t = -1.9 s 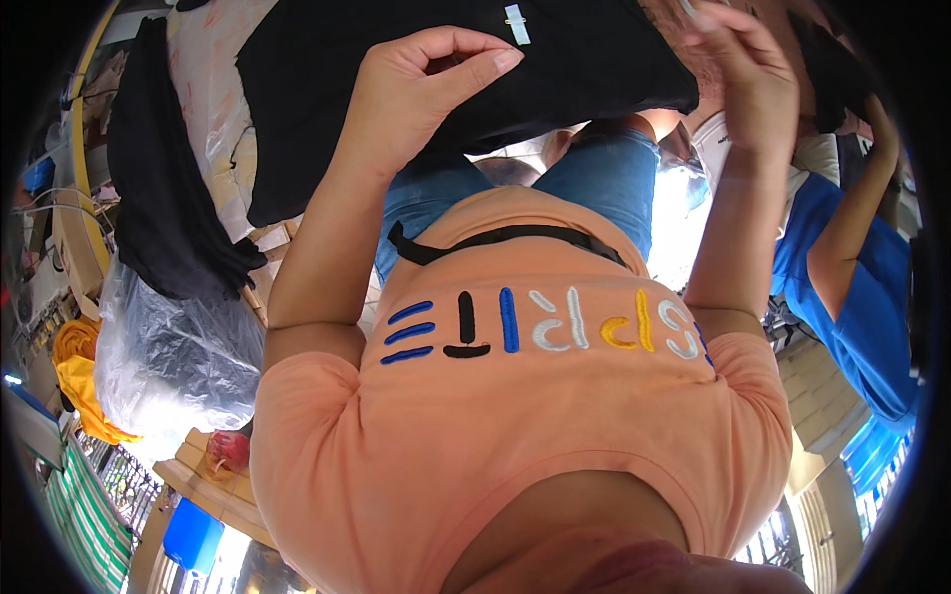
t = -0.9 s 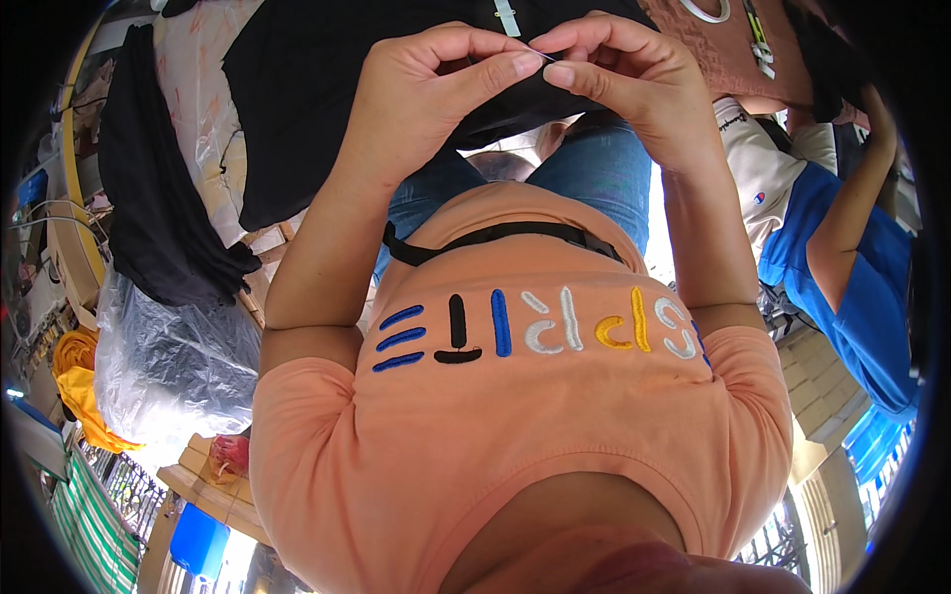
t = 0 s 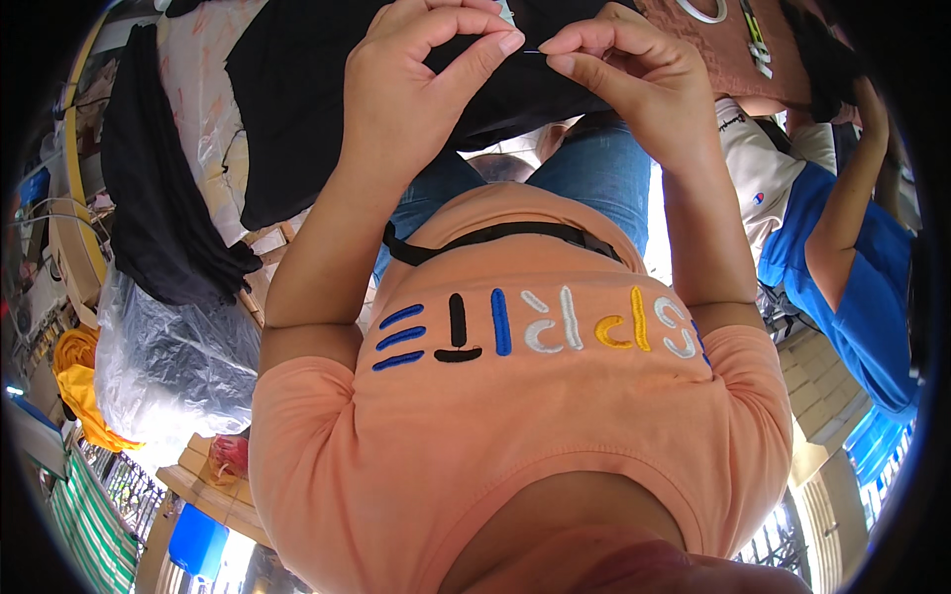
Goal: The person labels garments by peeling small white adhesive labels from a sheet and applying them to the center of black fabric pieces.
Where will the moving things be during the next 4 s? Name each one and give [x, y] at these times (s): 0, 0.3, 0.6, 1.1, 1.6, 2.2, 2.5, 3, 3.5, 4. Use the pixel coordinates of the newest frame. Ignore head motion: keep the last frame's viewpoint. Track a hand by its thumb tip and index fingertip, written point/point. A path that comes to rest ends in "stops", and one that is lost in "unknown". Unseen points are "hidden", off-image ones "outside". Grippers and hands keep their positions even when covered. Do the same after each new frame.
sewing needle: [533, 52] [536, 51] [543, 44] [532, 34] [521, 23] [567, 42] outside outside outside hidden
left hand: [511, 46]/[503, 35] [507, 46]/[498, 32] [527, 62]/[522, 50] [553, 38]/[541, 9] outside/[511, 2] [558, 58]/[558, 47] outside outside outside outside/[539, 3]
right hand: [554, 60]/[549, 44] [558, 59]/[553, 48] [564, 56]/[549, 38] [562, 45]/[553, 26] [591, 37]/[581, 52] [577, 6]/[576, 8] [599, 10]/[595, 19] [718, 50]/[671, 35] [534, 10]/outside outside

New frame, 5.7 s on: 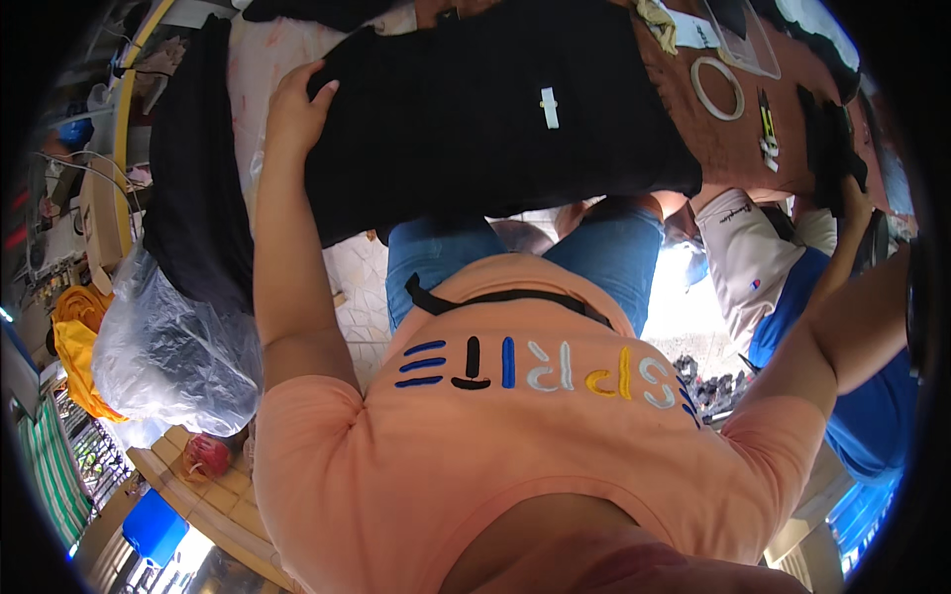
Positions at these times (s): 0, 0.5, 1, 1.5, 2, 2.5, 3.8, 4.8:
black shirt: [483, 119] [479, 119] [495, 123] [495, 119] [498, 111] [497, 112] [499, 140] [508, 130]
left hand: [336, 84]/[323, 65] [301, 57]/[287, 56] [315, 10]/[305, 5] [477, 14]/outside [510, 28]/[487, 3] [520, 16]/[513, 10] [551, 85]/[541, 90] [549, 81]/[536, 85]

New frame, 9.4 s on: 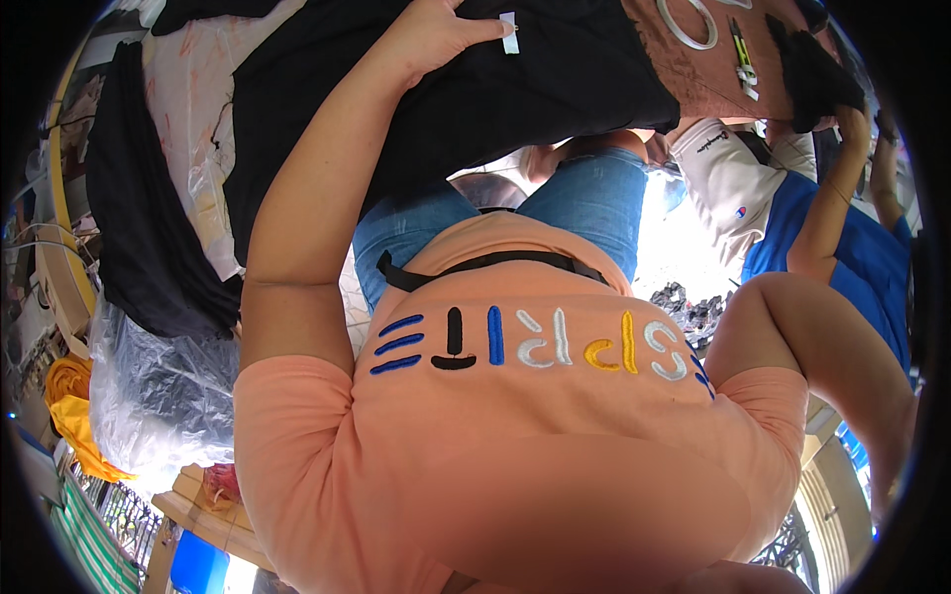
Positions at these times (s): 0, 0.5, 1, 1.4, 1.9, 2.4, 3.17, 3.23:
small white label: [508, 33] [509, 35] [512, 51] [511, 53] [510, 52] [510, 51] [516, 43] [516, 43]

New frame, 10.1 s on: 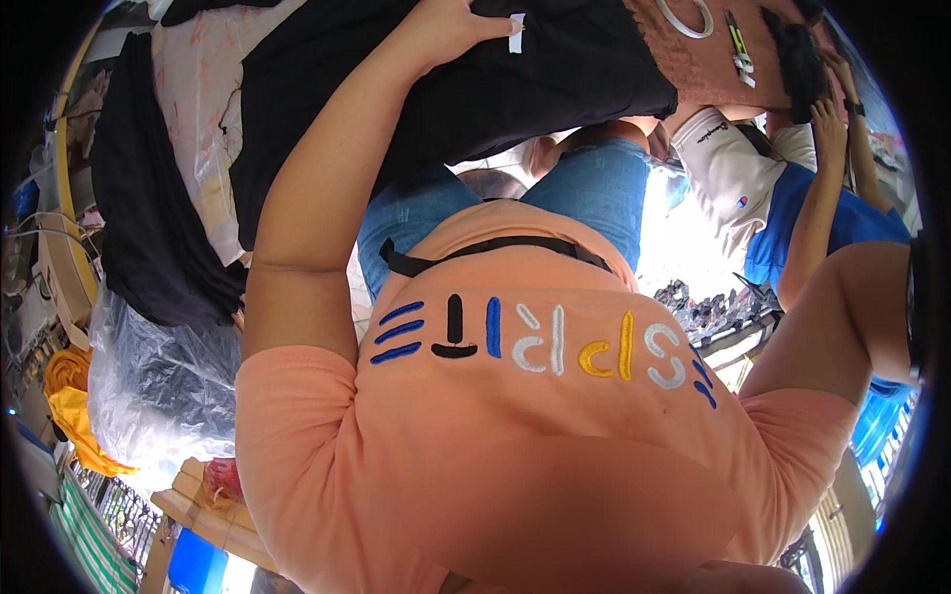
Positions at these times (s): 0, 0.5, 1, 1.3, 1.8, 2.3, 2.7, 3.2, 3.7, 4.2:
left hand: [514, 27]/[503, 29] [514, 26]/[514, 25] [511, 29]/[507, 27] [512, 28]/[510, 26] [515, 28]/[511, 27] [523, 23]/[521, 24] stops
right hand: [840, 84]/[840, 60] [615, 19]/[607, 11] [554, 47]/[546, 37] [554, 48]/[545, 38] [554, 47]/[545, 38] [545, 22]/[543, 16] outside outside outside [533, 55]/[534, 50]

